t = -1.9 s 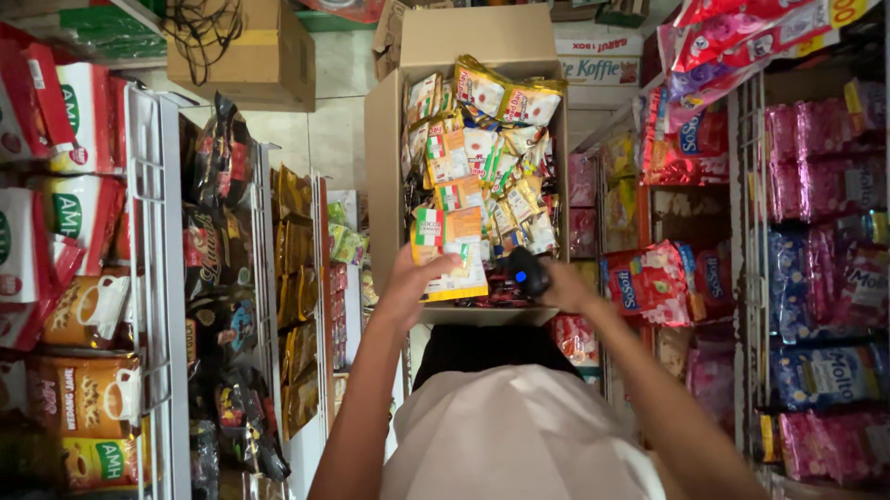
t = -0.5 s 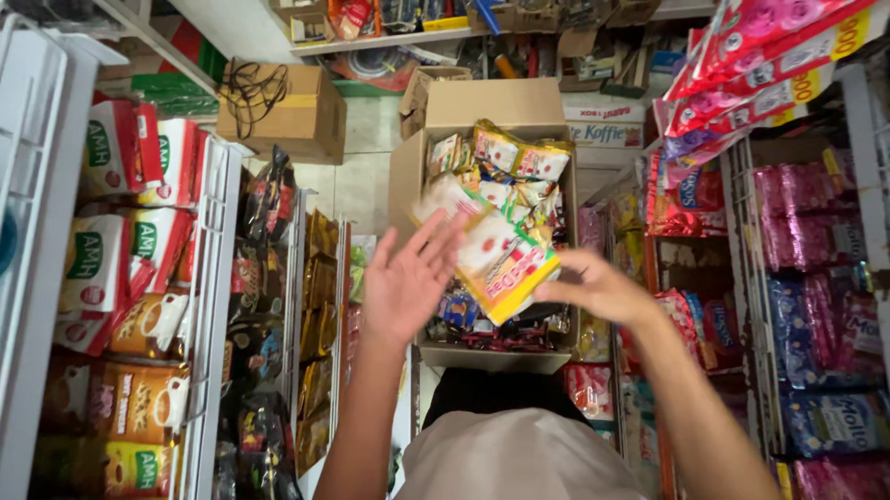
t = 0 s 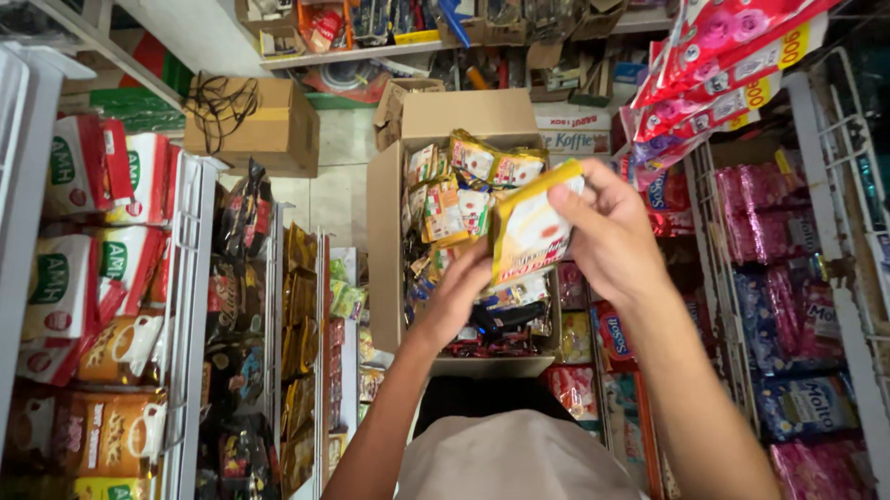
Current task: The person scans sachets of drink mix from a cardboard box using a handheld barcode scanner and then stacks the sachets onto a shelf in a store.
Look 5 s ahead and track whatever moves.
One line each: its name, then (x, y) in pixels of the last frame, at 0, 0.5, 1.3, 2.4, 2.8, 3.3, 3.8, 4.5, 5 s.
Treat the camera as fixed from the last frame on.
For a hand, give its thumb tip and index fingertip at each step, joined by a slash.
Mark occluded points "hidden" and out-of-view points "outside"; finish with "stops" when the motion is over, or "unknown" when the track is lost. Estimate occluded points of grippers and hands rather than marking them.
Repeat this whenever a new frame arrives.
yellow Good Day cappuccino sachet strip: (535, 226) (503, 205) (445, 207) (410, 233) (471, 234) (507, 247) (499, 249) (440, 223) (466, 263)
left hand: (492, 263)/(507, 233) (496, 241)/(506, 227) (450, 206)/(443, 185) (361, 203)/(349, 193) (437, 231)/(435, 225) (516, 285)/(519, 257) (508, 258)/(511, 241) (443, 213)/(430, 196) (432, 221)/(422, 209)
right hand: (560, 189)/(555, 176) (540, 213)/(543, 185) (486, 312)/(486, 295) (535, 282)/(536, 265) (535, 245)/(532, 188) (542, 176)/(563, 163) (520, 243)/(531, 205) (506, 322)/(509, 290) (568, 310)/(554, 272)

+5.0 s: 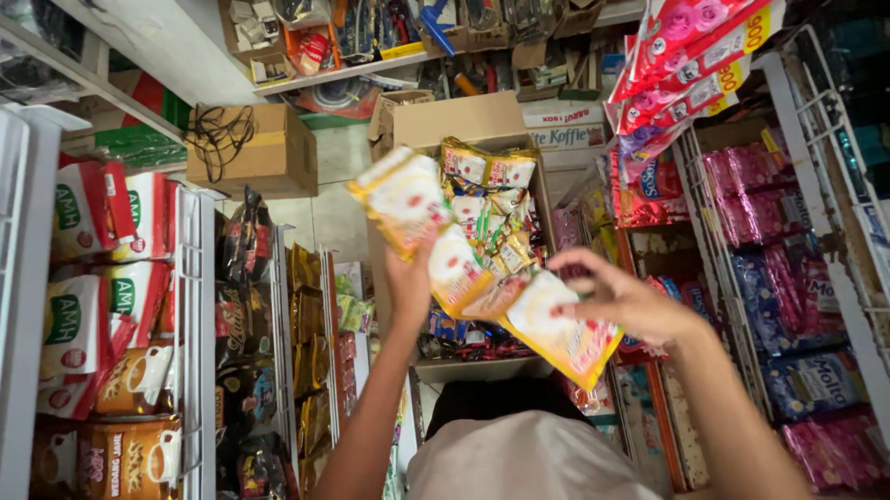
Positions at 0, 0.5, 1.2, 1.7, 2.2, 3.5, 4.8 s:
yellow Good Day cappuccino sachet strip: (466, 274) (484, 244) (484, 308) (446, 305) (391, 284) outside hidden
left hand: (430, 235)/(420, 223) (498, 273)/(483, 253) (490, 272)/(485, 250) (436, 277)/(435, 263) (367, 254)/(358, 242) outside outside
right hand: (568, 312)/(553, 276) (500, 283)/(529, 222) (519, 268)/(483, 267) (465, 273)/(470, 263) (439, 348)/(434, 299) outside outside

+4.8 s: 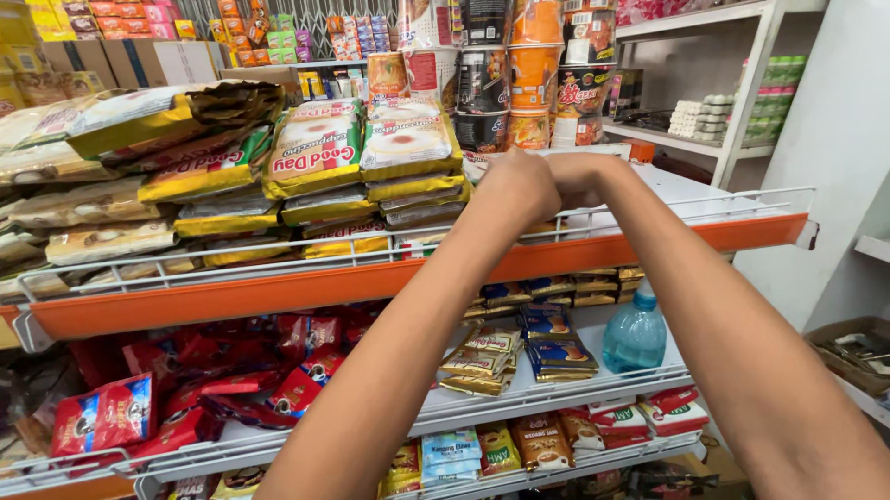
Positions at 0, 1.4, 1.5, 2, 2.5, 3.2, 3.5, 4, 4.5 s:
left hand: (542, 202)/(527, 185) (630, 166)/(598, 175) (638, 167)/(598, 181) (675, 216)/(642, 206) outside outside outside outside outside
right hand: (520, 186)/(521, 193) (657, 148)/(670, 172) (698, 136)/(701, 152) (836, 445)/(819, 446) outside outside outside outside outside

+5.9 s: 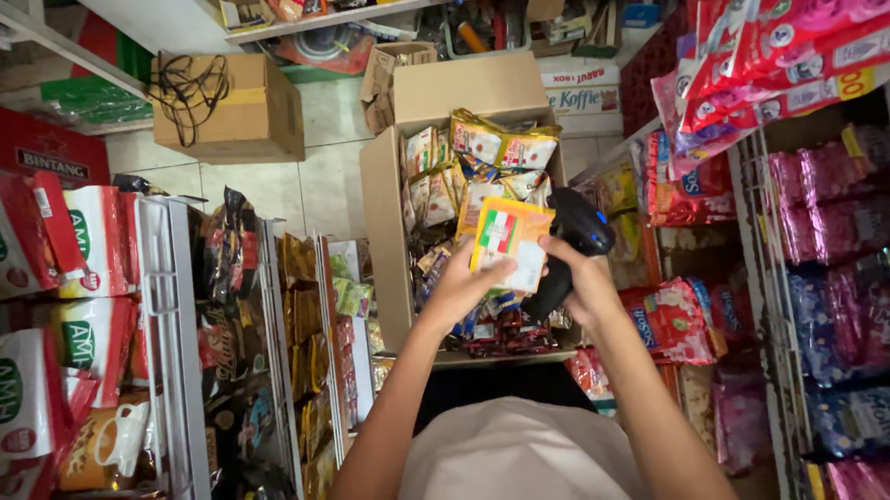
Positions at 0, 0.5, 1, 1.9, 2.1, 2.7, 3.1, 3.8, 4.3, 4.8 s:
black handheld barcode scanner: (580, 226) (580, 311) (573, 299) (547, 243) (567, 258) (578, 316) (537, 304) (580, 297) (589, 332) (540, 320)
yellow Good Day cappuccino sachet strip: (509, 243) (497, 246) (497, 236) (509, 273) (488, 252) (499, 263) (509, 267) (526, 268) (510, 270) (519, 267)
left hand: (506, 263)/(506, 245) (496, 261)/(491, 247) (492, 247)/(485, 237) (486, 280)/(484, 266) (473, 258)/(471, 246) (489, 273)/(487, 258) (492, 261)/(497, 247) (505, 270)/(500, 259) (498, 278)/(492, 260) (491, 277)/(496, 270)
right hand: (541, 245)/(546, 228) (612, 333)/(592, 284) (610, 320)/(590, 280) (525, 283)/(517, 255) (586, 291)/(574, 254) (612, 339)/(584, 300) (546, 341)/(538, 306) (606, 326)/(590, 288) (621, 356)/(589, 311) (553, 357)/(540, 322)

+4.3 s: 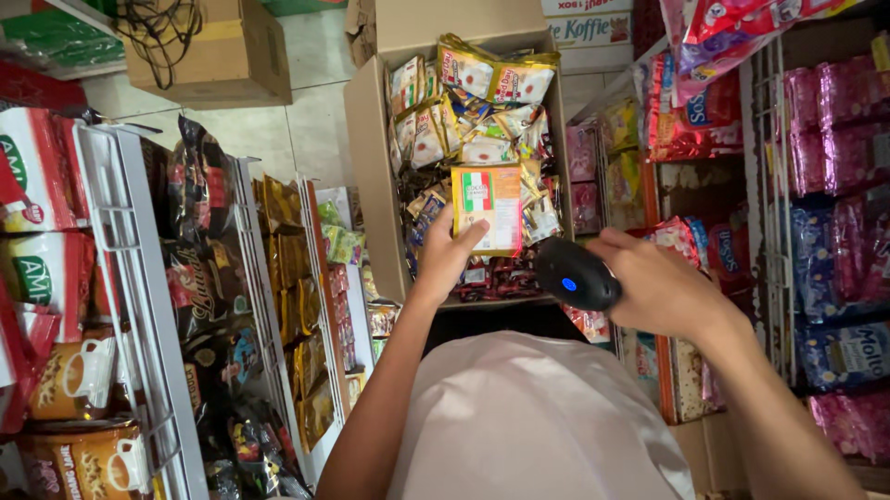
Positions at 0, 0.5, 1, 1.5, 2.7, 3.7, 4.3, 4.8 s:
black handheld barcode scanner: (576, 275) (529, 266) (567, 204) (576, 280) (573, 265) (555, 251) (584, 266) (576, 220)
yellow Good Day cappuccino sachet strip: (487, 208) (496, 204) (501, 232) (493, 226) (495, 224) (503, 205) (501, 206) (499, 219)
left hand: (486, 224)/(480, 206) (479, 223)/(485, 216) (497, 238)/(494, 229) (497, 245)/(493, 221) (491, 230)/(488, 205) (498, 244)/(502, 220) (495, 247)/(494, 218) (503, 262)/(501, 235)
right hand: (607, 299)/(576, 254) (541, 302)/(529, 268) (568, 248)/(563, 221) (593, 305)/(570, 266) (597, 294)/(580, 254) (553, 292)/(544, 254) (600, 295)/(581, 254) (561, 261)/(551, 239)

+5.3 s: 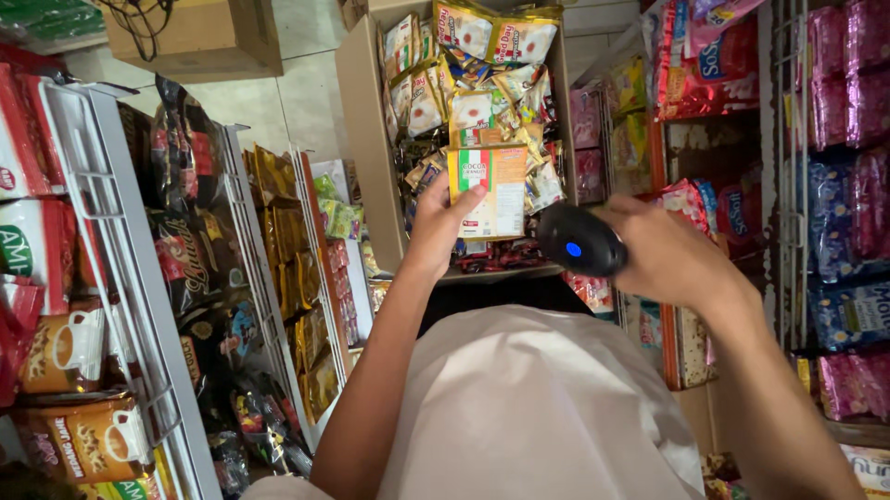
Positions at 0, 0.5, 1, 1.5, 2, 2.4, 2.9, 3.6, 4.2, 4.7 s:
black handheld barcode scanner: (580, 242) (583, 255) (537, 246) (582, 169) (579, 236) (566, 243) (590, 171) (566, 264) (537, 231) (564, 182)
yellow Good Day cappuccino sachet strip: (488, 187) (491, 189) (494, 183) (492, 163) (472, 184) (482, 188) (485, 203) (478, 201) (476, 190) (481, 200)
left hand: (483, 190)/(481, 169) (485, 191)/(485, 174) (480, 193)/(482, 173) (490, 218)/(483, 204) (471, 185)/(471, 172) (481, 193)/(484, 178) (488, 232)/(484, 214) (480, 202)/(478, 176) (454, 181)/(464, 172) (487, 198)/(483, 173)
right hand: (609, 269)/(582, 228) (611, 281)/(588, 233) (547, 279)/(526, 237) (558, 216)/(547, 193) (616, 263)/(597, 235) (595, 271)/(566, 237) (558, 214)/(542, 183) (590, 301)/(575, 260) (533, 275)/(523, 250) (557, 226)/(553, 188)

